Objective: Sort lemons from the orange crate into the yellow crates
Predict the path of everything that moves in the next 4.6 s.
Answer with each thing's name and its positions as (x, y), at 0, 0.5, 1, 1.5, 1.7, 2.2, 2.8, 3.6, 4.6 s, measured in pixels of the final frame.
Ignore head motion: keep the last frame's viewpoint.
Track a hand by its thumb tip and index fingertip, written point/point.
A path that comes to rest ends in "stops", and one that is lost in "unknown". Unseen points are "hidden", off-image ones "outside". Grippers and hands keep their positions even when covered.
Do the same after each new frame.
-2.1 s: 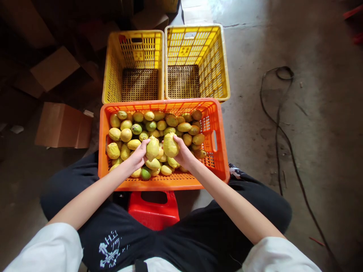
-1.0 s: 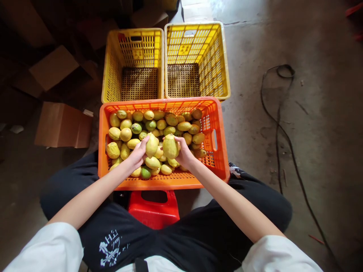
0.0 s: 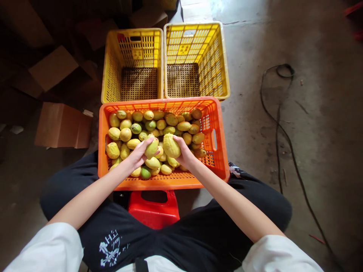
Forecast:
left hand: (155, 137)/(154, 138) (149, 133)/(152, 139) (149, 137)/(155, 133) (149, 135)/(155, 136) (152, 136)/(152, 139) (151, 136)/(152, 137) (152, 137)/(152, 140) (150, 135)/(155, 135) (151, 133)/(153, 135)

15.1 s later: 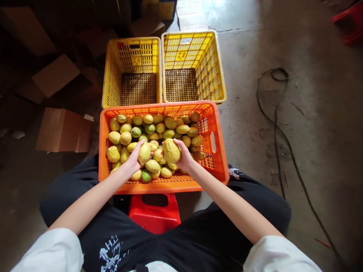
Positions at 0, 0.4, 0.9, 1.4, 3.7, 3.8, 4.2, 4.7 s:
yellow-green lemon: (145, 153) (144, 152) (143, 153) (145, 152) (159, 165) (160, 167) (161, 169) (166, 142)
large bumpy yellow lemon: (171, 151) (171, 150) (171, 150) (171, 150) (153, 101) (154, 97) (152, 104) (151, 102)
left hand: (144, 142)/(149, 143) (143, 139)/(146, 139) (141, 140)/(148, 140) (144, 139)/(149, 141) (159, 151)/(163, 155) (161, 151)/(164, 155) (159, 156)/(161, 160) unknown
right hand: (170, 138)/(166, 141) (168, 140)/(168, 141) (171, 139)/(166, 139) (171, 136)/(166, 139) (146, 92)/(153, 95) (146, 99)/(152, 94) (148, 103)/(148, 103) (171, 122)/(167, 113)

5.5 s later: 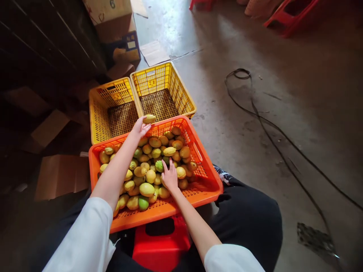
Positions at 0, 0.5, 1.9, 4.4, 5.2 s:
yellow-green lemon: (149, 119) hidden (127, 111) stops
oval yellow lemon: (127, 176) (127, 175) (139, 175) hidden (139, 176)
left hand: (146, 117)/(146, 116) (125, 175)/(122, 173) (138, 166)/(139, 170) unknown
right hand: (164, 173)/(161, 161) (165, 171)/(162, 161) (156, 162)/(157, 164) (154, 161)/(158, 168) (152, 158)/(156, 164)

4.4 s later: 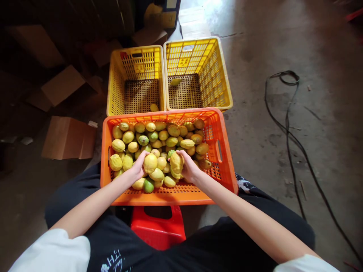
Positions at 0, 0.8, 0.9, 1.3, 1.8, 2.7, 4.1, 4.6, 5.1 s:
right hand: (173, 148)/(174, 156) (172, 144)/(174, 152) (173, 144)/(175, 152) (174, 144)/(174, 154) (170, 146)/(173, 151) (170, 144)/(171, 153) (167, 153)/(171, 153) stops

